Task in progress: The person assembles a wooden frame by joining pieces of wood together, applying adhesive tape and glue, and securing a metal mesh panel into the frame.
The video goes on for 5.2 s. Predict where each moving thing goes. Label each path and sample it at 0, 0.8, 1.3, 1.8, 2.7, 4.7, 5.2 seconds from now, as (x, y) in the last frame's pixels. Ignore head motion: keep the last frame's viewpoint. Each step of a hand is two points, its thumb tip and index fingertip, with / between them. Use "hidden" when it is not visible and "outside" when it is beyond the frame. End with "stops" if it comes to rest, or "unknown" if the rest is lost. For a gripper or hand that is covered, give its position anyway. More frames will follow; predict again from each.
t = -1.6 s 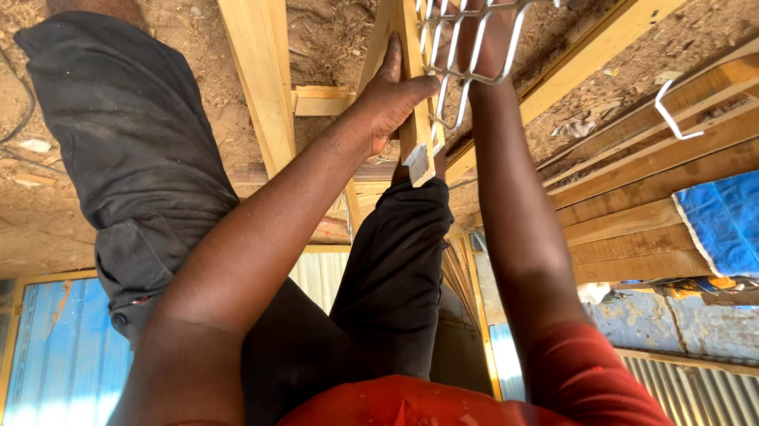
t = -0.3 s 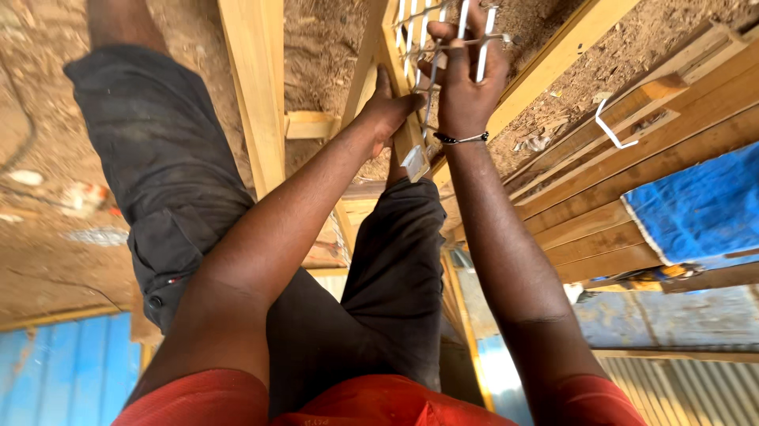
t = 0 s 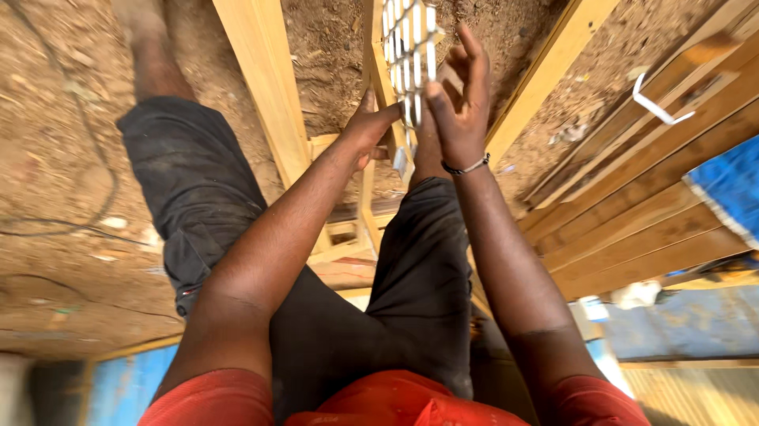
wooden rail assembly with short crosspieces: (382, 83) (358, 239) stops
left hand: (405, 106)/(377, 85) (365, 125)/(355, 100) (363, 156)/(346, 125) (340, 243)/(318, 216) (437, 298)/(424, 281) (447, 228)/(447, 212) (409, 276)/(399, 252)
right hand: (433, 87)/(463, 36) (470, 230)/(470, 223) (490, 241)/(488, 228) (496, 247)/(493, 236) (676, 228)/(670, 203) unknown

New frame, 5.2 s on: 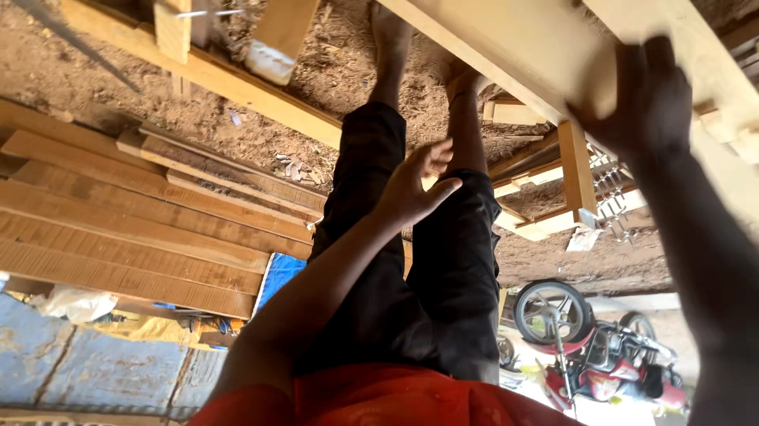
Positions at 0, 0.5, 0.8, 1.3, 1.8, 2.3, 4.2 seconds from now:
long notched wooden plank: (617, 83) (380, 236) (429, 241) (442, 190) (436, 204) (440, 199) hidden
left hand: (458, 183)/(446, 140) (294, 252)/(330, 185) (280, 199)/(302, 182) (300, 140)/(319, 117) (302, 154)/(316, 126) (343, 165)/(353, 150) (468, 196)/(460, 177)
right hand: (574, 104)/(617, 54) (473, 297)/(481, 235) (447, 278)/(463, 215) (445, 204)/(460, 161) (442, 225)/(457, 181) (478, 237)/(500, 200) (510, 32)/outside

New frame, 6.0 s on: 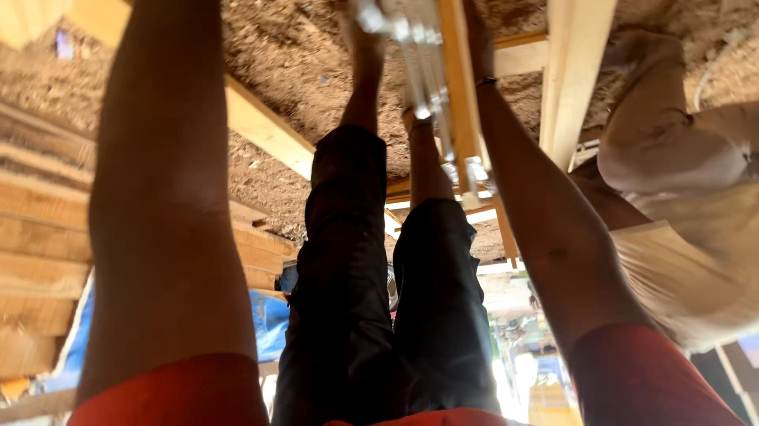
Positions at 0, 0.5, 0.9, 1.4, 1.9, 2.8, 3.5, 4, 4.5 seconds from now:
long notched wooden plank: hidden (157, 145) (259, 166) (283, 196) (260, 305) outside outside hidden hidden
wooden rail assembly with short crosspieces: (463, 95) (494, 101) (494, 116) (488, 78) (502, 95) (521, 68) (545, 70) stops
silver metal mesh panel: (421, 71) (519, 22) (472, 13) outside outside outside outside stops
right hand: (461, 24)/outside (473, 14)/outside (469, 31)/outside (472, 152)/(512, 120) (557, 279)/(601, 239) (497, 369)/(536, 320) (400, 391)/(425, 364) (395, 377)/(423, 347) (247, 366)/(295, 320)

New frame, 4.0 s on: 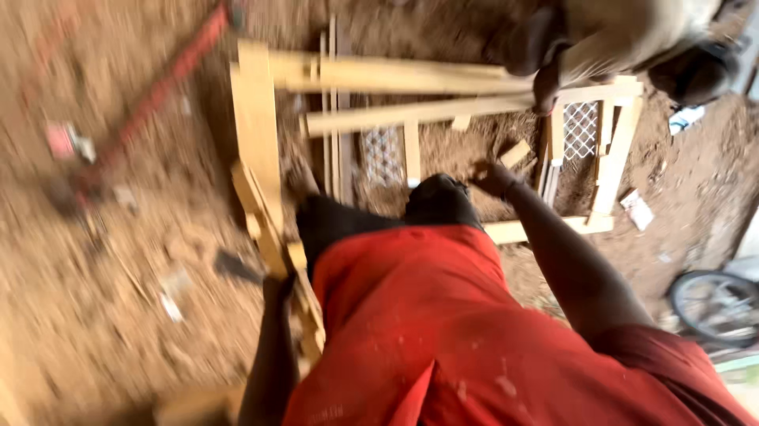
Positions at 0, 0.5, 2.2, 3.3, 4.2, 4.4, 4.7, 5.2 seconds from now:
long notched wooden plank: (282, 260) (224, 182) outside outside outside outside outside outside
left hand: (300, 265)/(286, 269) (239, 198)/(219, 187) outside outside outside outside outside outside
right hand: (460, 182)/(468, 175) (437, 218)/(453, 217) outside unknown

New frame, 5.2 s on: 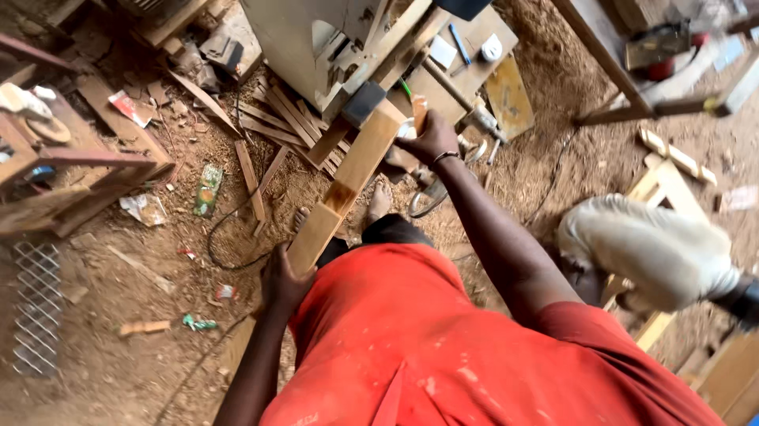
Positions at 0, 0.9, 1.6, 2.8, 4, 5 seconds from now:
long notched wooden plank: (306, 248) (309, 213) (335, 230) (336, 227) (323, 224) (328, 221)
white glue tub: (406, 136) (420, 145) stops
flat wooden glue spreader: (419, 115) (441, 125) (437, 127) hidden (462, 151) (407, 156)
left hand: (314, 272)/(285, 245) (318, 242)/(288, 219) (345, 253)/(314, 233) (342, 251)/(314, 224) (329, 247)/(303, 220) (331, 223)/(301, 206)
right hand: (396, 148)/(419, 134) (447, 119)/(452, 115) (448, 122)/(447, 120) (423, 148)/(421, 146) (488, 156)/(492, 146) (441, 166)/(443, 153)

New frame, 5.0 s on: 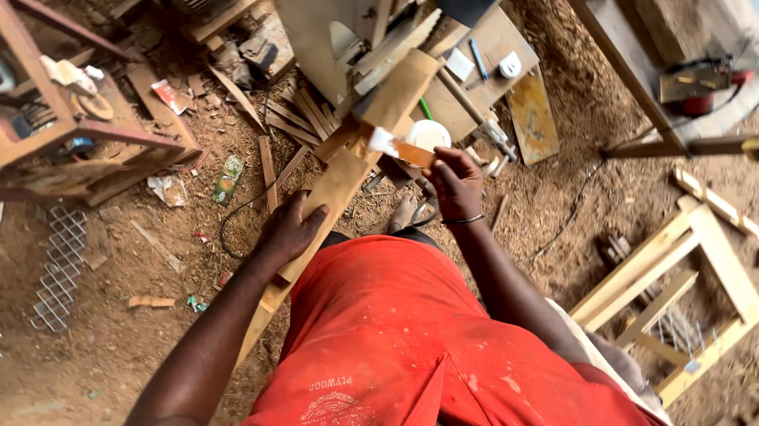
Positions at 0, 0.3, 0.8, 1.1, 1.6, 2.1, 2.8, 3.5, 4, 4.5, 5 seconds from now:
long notched wooden plank: (323, 207) (322, 224) (319, 218) (321, 213) (319, 203) (313, 199) (234, 197) (213, 201) (205, 215) (190, 196) (184, 182)
flat wooden glue spreader: (407, 151) (394, 164) (373, 169) (369, 165) (377, 165) (367, 159) (313, 198) (249, 247) (221, 263) (187, 243) hidden
left hand: (324, 208)/(299, 189) (326, 230)/(307, 214) (318, 238)/(318, 209) (317, 236)/(317, 206) (313, 231)/(315, 203) (312, 222)/(296, 183) (253, 235)/(231, 182) (267, 210)/(246, 192) (259, 173)/(205, 166) (260, 177)/(234, 157) (256, 187)/(232, 164)
right hand: (439, 164)/(442, 152) (412, 173)/(419, 171) (404, 193)/(389, 177) (382, 188)/(373, 166) (386, 182)/(375, 163) (371, 177)/(365, 151) (322, 190)/(295, 160) (248, 250)/(221, 210) (223, 289)/(200, 240) (204, 271)/(161, 227) (240, 204)/(178, 198)

